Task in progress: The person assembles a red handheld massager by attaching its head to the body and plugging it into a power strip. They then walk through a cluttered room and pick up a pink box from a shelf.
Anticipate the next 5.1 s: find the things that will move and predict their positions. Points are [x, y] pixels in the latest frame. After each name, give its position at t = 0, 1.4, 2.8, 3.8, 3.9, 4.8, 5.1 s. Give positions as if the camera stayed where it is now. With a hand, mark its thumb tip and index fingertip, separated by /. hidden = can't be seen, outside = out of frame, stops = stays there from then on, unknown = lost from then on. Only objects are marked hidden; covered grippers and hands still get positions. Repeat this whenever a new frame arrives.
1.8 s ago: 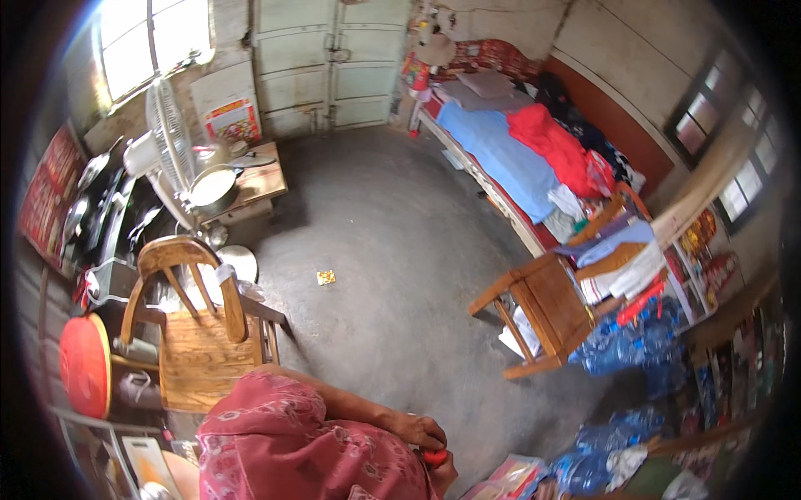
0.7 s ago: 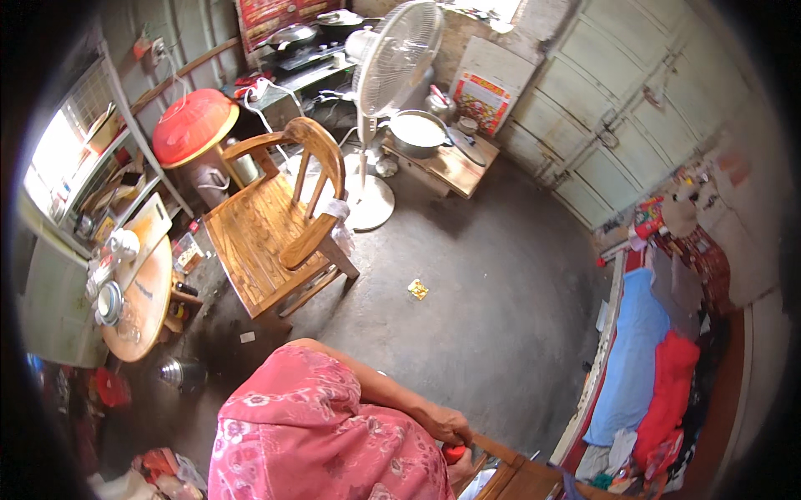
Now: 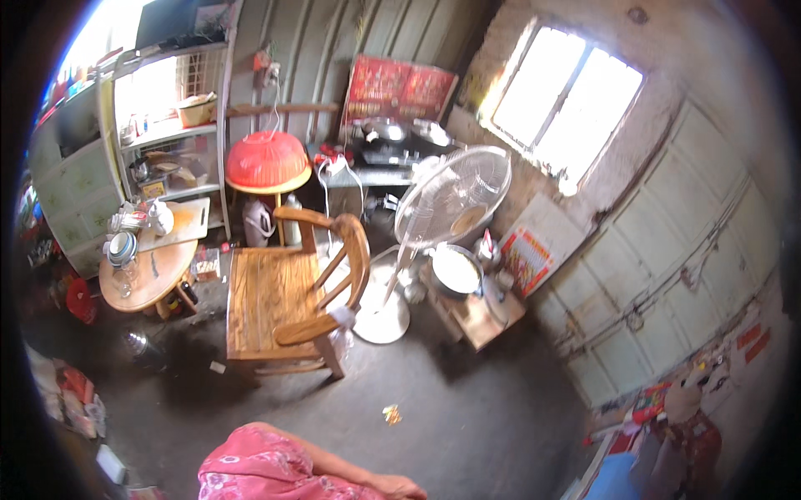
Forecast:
red handheld device (flashlight-shaped massager): hidden hidden hidden [494, 490] [492, 498] outside outside
left hand: outside [449, 432]/[449, 429] [451, 430]/[452, 426] outside/[491, 485] outside/[487, 488] outside outside

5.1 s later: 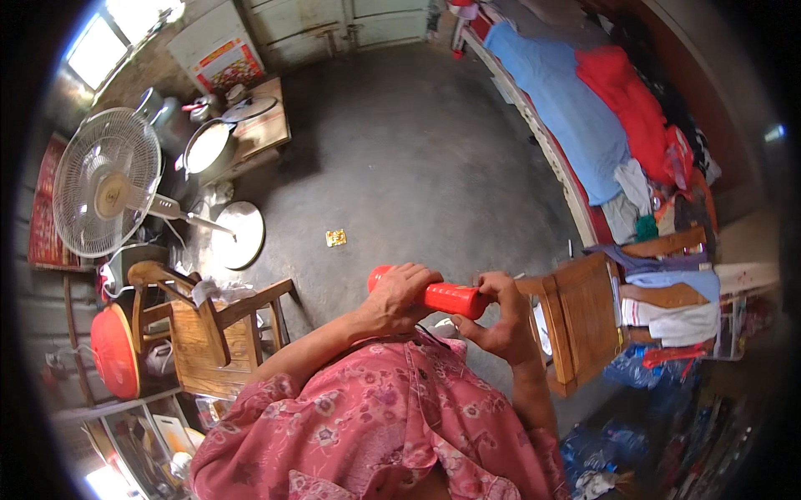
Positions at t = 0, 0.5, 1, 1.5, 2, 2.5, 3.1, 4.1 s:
red handheld device (flashlight-shaped massager): [428, 292] [527, 326] [529, 271] [517, 189] [522, 185] [585, 179] [641, 192] [654, 193]
left hand: [429, 307]/[440, 282] [534, 339]/[548, 321] [535, 284]/[537, 264] [524, 197]/[529, 182] [529, 189]/[533, 180] [589, 184]/[598, 177] [647, 191]/[659, 193] [659, 194]/[669, 205]
right hand: [456, 316]/[484, 286] [568, 345]/[589, 333] [572, 276]/[591, 263] [556, 190]/[575, 181] [562, 182]/[575, 181] [616, 189]/[621, 195] [673, 219]/[661, 214] [669, 207]/[664, 211]

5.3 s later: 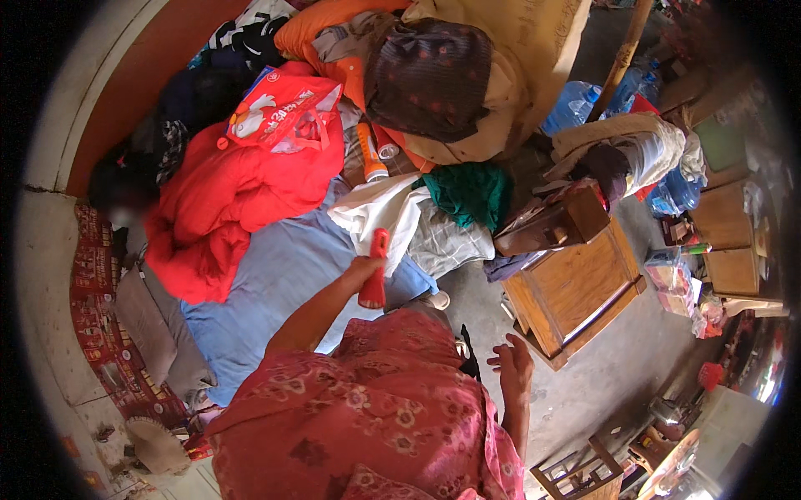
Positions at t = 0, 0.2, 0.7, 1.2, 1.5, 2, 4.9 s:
red handheld device (flashlight-shaped massager): [374, 269] [357, 218] [365, 163] hidden hidden hidden hidden
left hand: [385, 260]/[383, 267] [362, 204]/[361, 210] [378, 234]/[371, 227] [436, 258]/[440, 250] [510, 331]/[518, 322] outside unknown
right hand: [505, 346]/[507, 336] [502, 350]/[504, 341] [483, 353]/[493, 345] [483, 367]/[491, 362] [499, 397]/[505, 391] [488, 474]/[490, 472] [596, 498]/[593, 498]

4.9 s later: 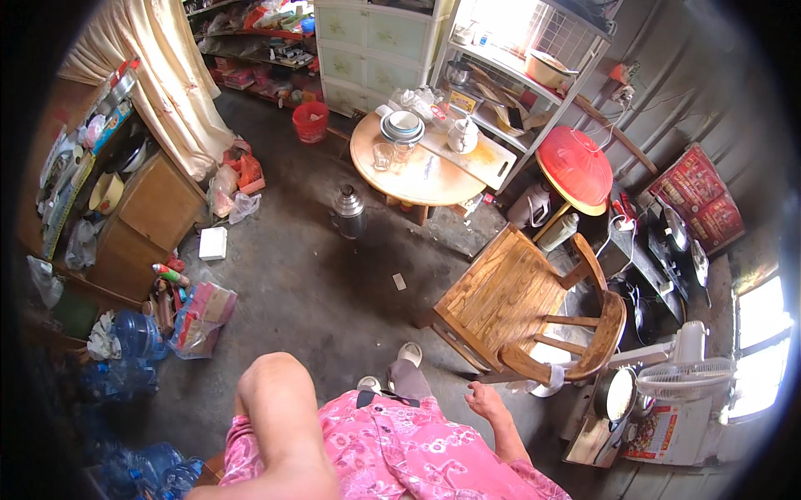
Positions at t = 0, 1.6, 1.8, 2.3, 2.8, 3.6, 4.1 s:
right hand: [465, 395]/[468, 386] [408, 320]/[413, 319] [402, 313]/[407, 312] [418, 297]/[419, 298] [470, 259]/[473, 260] [464, 177]/[467, 179] [463, 131]/[469, 132]

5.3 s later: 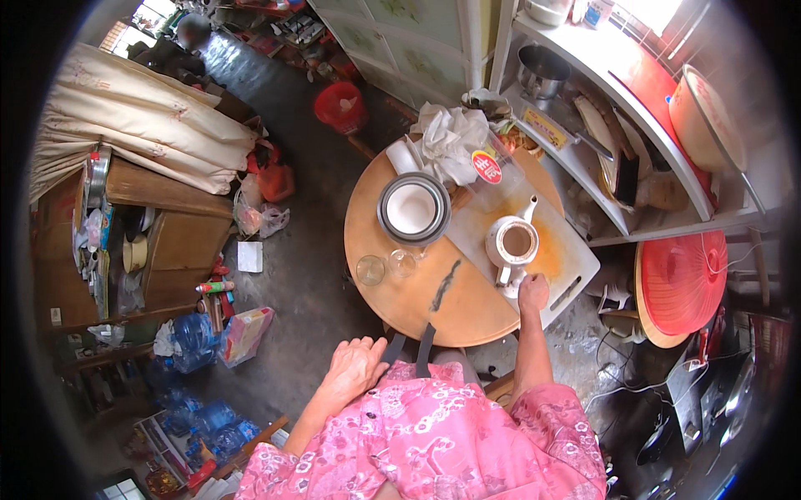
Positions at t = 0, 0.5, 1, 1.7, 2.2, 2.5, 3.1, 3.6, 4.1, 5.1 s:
white ceramic teapot: [512, 242] [513, 244] [515, 248] [517, 249] [520, 251] [521, 253] [522, 252] [528, 245] hidden hidden
left hand: [385, 366]/[382, 349] [434, 288]/[437, 284] [490, 232]/[484, 230] [494, 228]/[491, 226] [500, 225]/[504, 223] [500, 227]/[503, 223] [499, 232]/[495, 226] [412, 333]/[414, 333] [347, 377]/[353, 376] [287, 435]/[291, 434]
right hand: [532, 274]/[534, 277] [549, 240]/[536, 234] [545, 239]/[530, 232] [545, 239]/[531, 231] [533, 241]/[533, 233] [536, 245]/[534, 235] [545, 244]/[537, 239] [554, 301]/[548, 302] [433, 351]/[440, 355] [327, 340]/[335, 337]

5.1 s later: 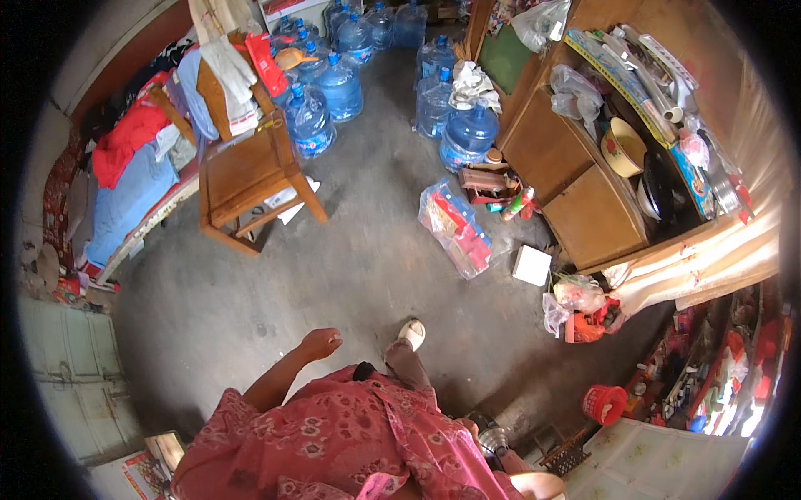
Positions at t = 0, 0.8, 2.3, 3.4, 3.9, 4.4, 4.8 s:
left hand: [341, 344]/[337, 340] [287, 253]/[289, 255] [323, 59]/[324, 66] [371, 17]/[368, 20] [411, 13]/[408, 15] [430, 10]/[427, 13] outside/[447, 1]
right hand: [453, 421]/[451, 424] [450, 249]/[450, 251] [419, 97]/[420, 102] [432, 40]/[434, 45] [462, 44]/[463, 49] [476, 46]/[474, 49] [484, 30]/[484, 34]

